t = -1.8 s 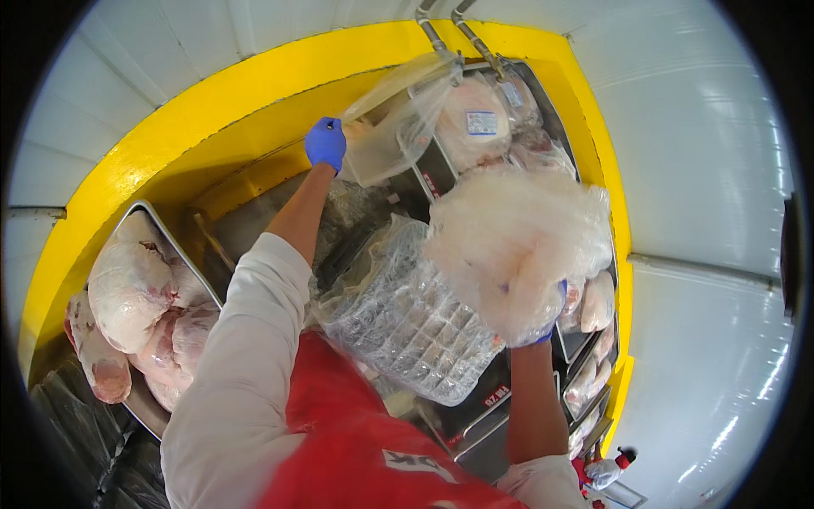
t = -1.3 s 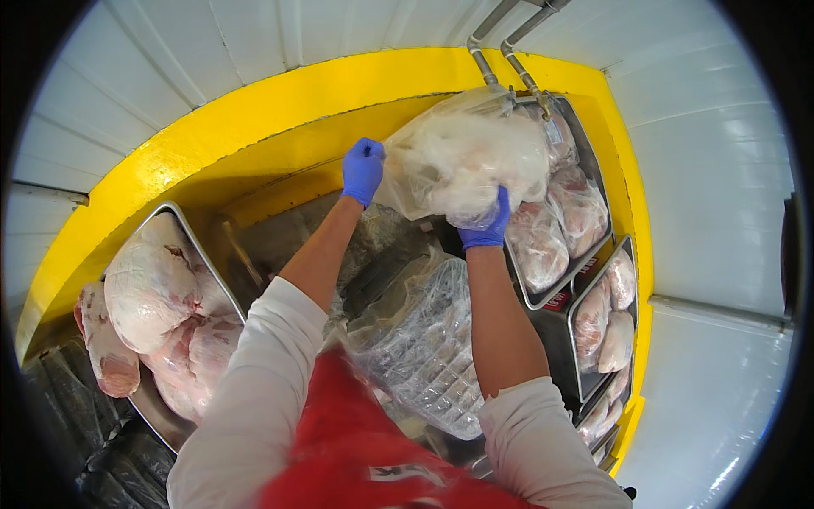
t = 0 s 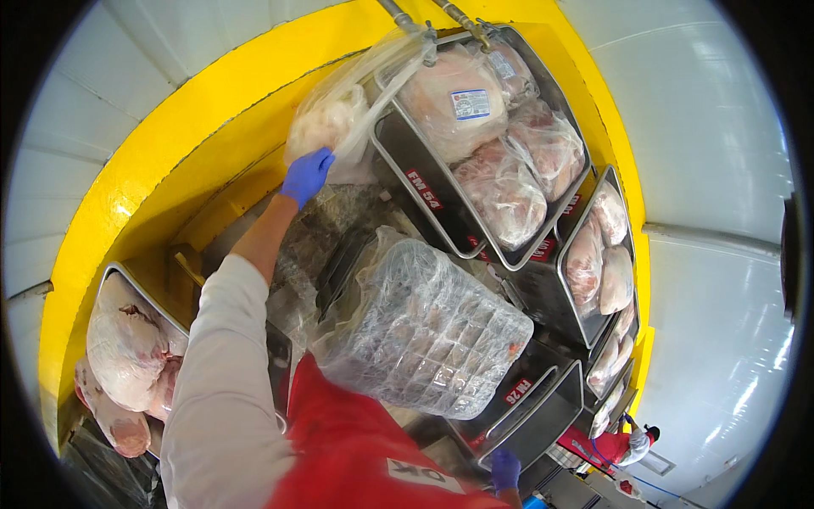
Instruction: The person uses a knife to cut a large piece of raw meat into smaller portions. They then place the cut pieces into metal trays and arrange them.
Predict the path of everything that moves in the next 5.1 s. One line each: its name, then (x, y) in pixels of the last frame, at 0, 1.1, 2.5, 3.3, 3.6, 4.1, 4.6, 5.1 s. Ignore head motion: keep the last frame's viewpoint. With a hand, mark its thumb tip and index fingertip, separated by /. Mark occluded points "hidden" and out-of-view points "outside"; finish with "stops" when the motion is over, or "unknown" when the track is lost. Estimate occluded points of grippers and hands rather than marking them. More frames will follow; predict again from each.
left hand: (330, 157)/(326, 155) (348, 281)/(333, 252) (448, 339)/(430, 326) (438, 388)/(422, 368) (425, 426)/(407, 405) (394, 457)/(376, 443) (394, 455)/(378, 443) (380, 441)/(364, 437)
right hand: (493, 455)/(491, 455) (417, 499)/(417, 496) outside/(325, 508) (363, 504)/(357, 502) outside outside outside outside

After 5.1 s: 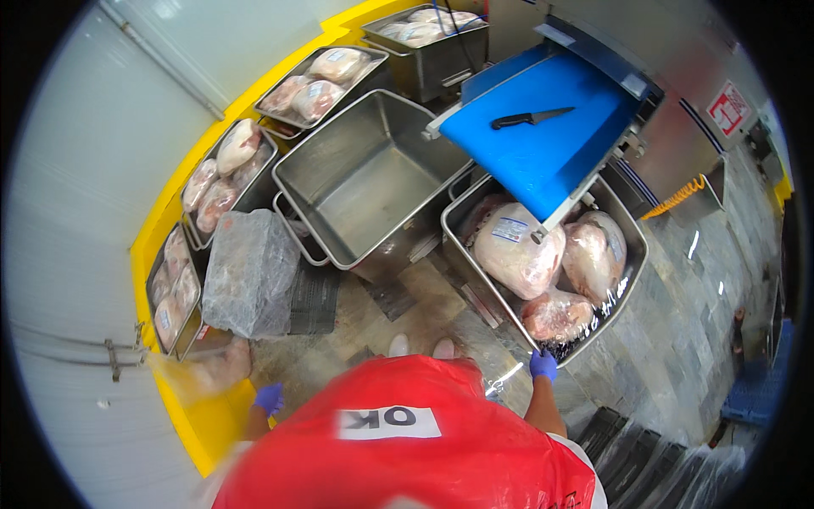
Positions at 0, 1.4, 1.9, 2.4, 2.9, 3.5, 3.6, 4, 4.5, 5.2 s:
steel cart of wrapped meat: (544, 265) (555, 252) (554, 252) (546, 254) (543, 255) (544, 256) (549, 256) (563, 258) (564, 254) (575, 269)
left hand: (282, 382)/(284, 391) (357, 283)/(351, 293) (422, 249)/(410, 237) (432, 229)/(425, 225) (433, 226)/(425, 217) (431, 219)/(426, 206) (432, 226)/(427, 213) (448, 255)/(439, 247) (461, 258)/(450, 253) (477, 241)/(467, 236)
right hand: (537, 349)/(548, 349) (530, 395)/(530, 403) (571, 348)/(563, 360) (574, 347)/(569, 361) (578, 348)/(573, 361) (578, 346)/(574, 359) (583, 346)/(580, 360) (604, 345)/(604, 358) (612, 353)/(611, 365) (603, 367)/(601, 380)

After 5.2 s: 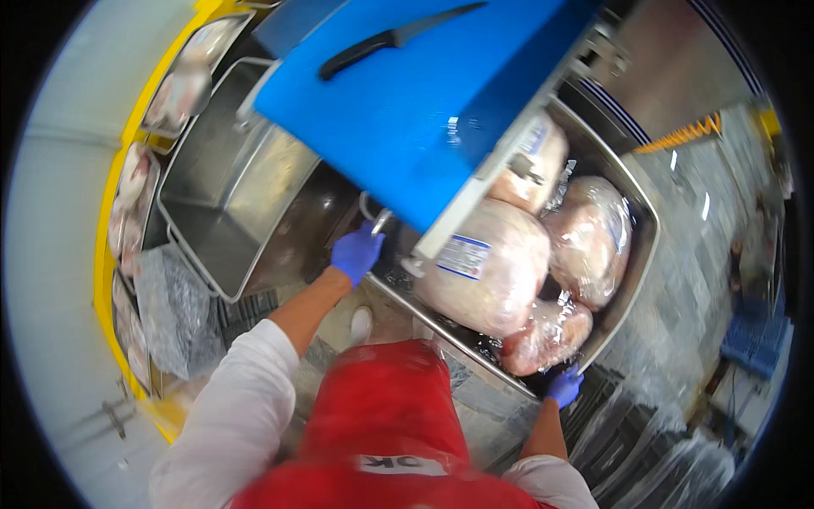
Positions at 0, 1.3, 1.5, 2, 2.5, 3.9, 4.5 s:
plastic-covered stack of crates: (181, 312) (181, 312) (181, 312) (181, 312) (181, 312) (161, 329) (163, 371)
steel cart of wrapped meat: (528, 252) (533, 256) (536, 253) (538, 248) (561, 259) hidden hidden
left hand: (378, 235)/(367, 229) (414, 300)/(402, 296) (423, 312)/(410, 307) (429, 305)/(418, 297) (405, 313)/(396, 293) (204, 373)/(191, 367) (216, 401)/(207, 408)
right hand: (575, 364)/(575, 374) (617, 353)/(622, 362) (623, 351)/(629, 358) (622, 354)/(628, 359) (596, 353)/(603, 349) (177, 250)/(174, 226) (193, 324)/(188, 304)

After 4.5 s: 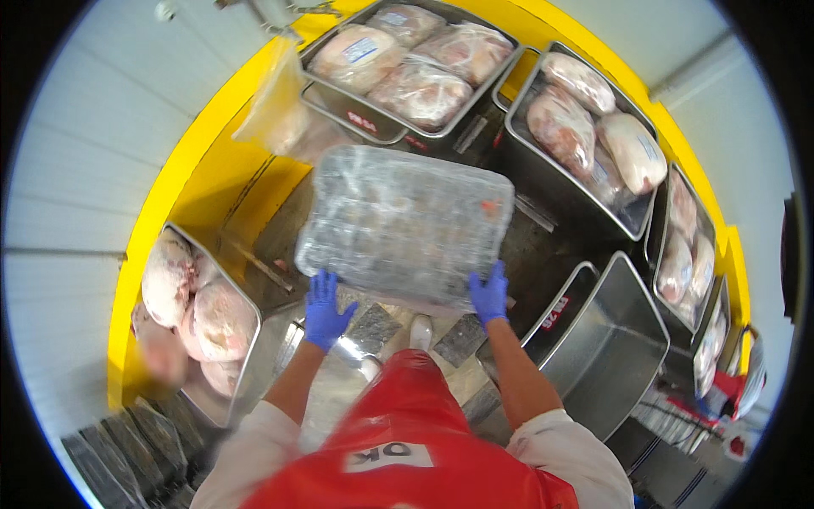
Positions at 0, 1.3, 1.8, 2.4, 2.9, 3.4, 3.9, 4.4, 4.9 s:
plastic-covered stack of crates: (407, 229) (308, 213) (302, 207) (302, 209) (312, 222) (333, 224) stops
empty steel cart: (604, 350) (573, 365) (551, 357) (523, 372) (486, 396) (456, 401) (432, 420) (401, 432) (370, 460)
left hand: (353, 305)/(331, 273) (311, 297)/(299, 253) (298, 299)/(296, 245) (298, 304)/(307, 251) (311, 279)/(327, 236) (442, 275)/(469, 248) (479, 312)/(491, 291) (439, 336)/(460, 317) (381, 384)/(398, 368)
right hand: (468, 275)/(492, 260) (482, 356)/(498, 359) (441, 388)/(453, 386) (391, 354)/(402, 353) (375, 395)/(375, 398) (348, 424)/(350, 424) (335, 432)/(327, 436) (317, 440)/(308, 442) (295, 454)/(287, 456)

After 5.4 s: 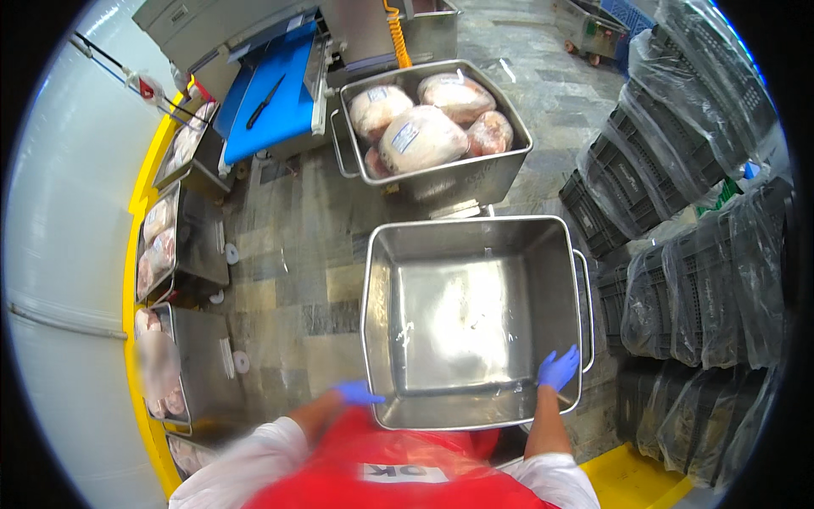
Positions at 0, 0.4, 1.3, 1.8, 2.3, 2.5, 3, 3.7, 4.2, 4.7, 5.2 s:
plastic-covered stack of crates: (293, 479) (293, 479) (293, 479) (293, 479) (293, 479) (293, 479) (293, 479) outside outside (293, 508) (270, 504)
empty steel cart: (468, 321) (511, 317) (521, 314) (530, 299) hidden hidden hidden hidden hidden hidden hidden
left hand: (383, 402)/(374, 388) (379, 354)/(375, 338) (307, 283)/(304, 277) (323, 247)/(322, 244) (234, 316)/(238, 322) (247, 367)/(254, 378) (329, 400)/(345, 413) (295, 449)/(307, 451) (275, 457)/(285, 460) (291, 452)/(298, 453) (266, 447)/(271, 449)
right hand: (553, 354)/(573, 347) (436, 372)/(452, 364) (440, 307)/(456, 317) (448, 303)/(466, 307) (411, 245)/(422, 243) (360, 224)/(367, 224) (325, 220)/(330, 218) (252, 278)/(256, 274) (250, 297)/(253, 289) (219, 316)/(226, 308) (231, 293)/(239, 286)

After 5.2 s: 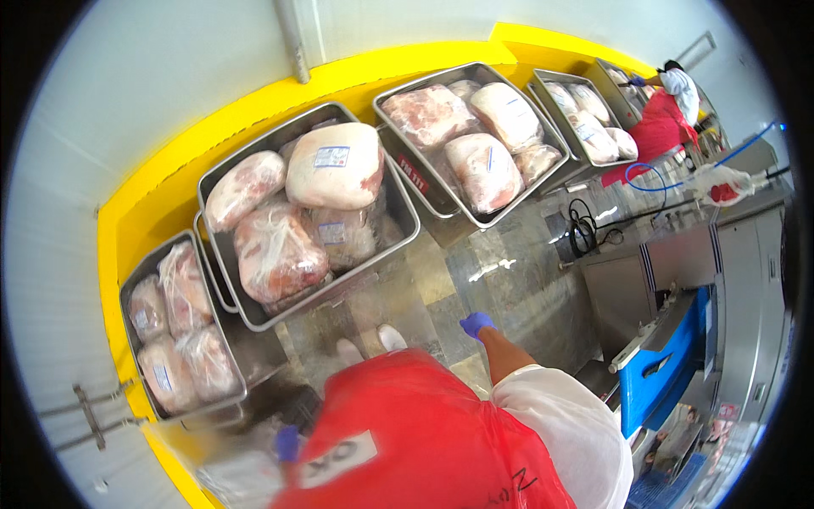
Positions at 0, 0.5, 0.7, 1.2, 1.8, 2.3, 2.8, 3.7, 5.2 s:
steel cart of wrapped meat marked FM 111: (471, 143) (471, 143) (471, 138) (467, 140) (466, 143) (468, 139) (466, 137) (486, 130) (485, 130)
steel cart of wrapped meat: (305, 216) (305, 216) (305, 216) (305, 216) (305, 216) (305, 216) (305, 216) (305, 208) (322, 222)
left hand: (297, 424)/(298, 427) (270, 310)/(270, 310) (260, 315)/(258, 315) (261, 310)/(238, 292) (269, 283)/(253, 266) (272, 281)/(257, 265) (272, 283)/(256, 269) (251, 286)/(235, 277) (259, 288)/(244, 295)
right hand: (461, 321)/(469, 323) (454, 277)/(463, 277) (467, 230)/(481, 228) (467, 220)/(478, 227) (451, 211)/(463, 225) (428, 166)/(440, 177) (430, 161)/(445, 170) (462, 155)/(477, 161) (446, 217)/(455, 224)

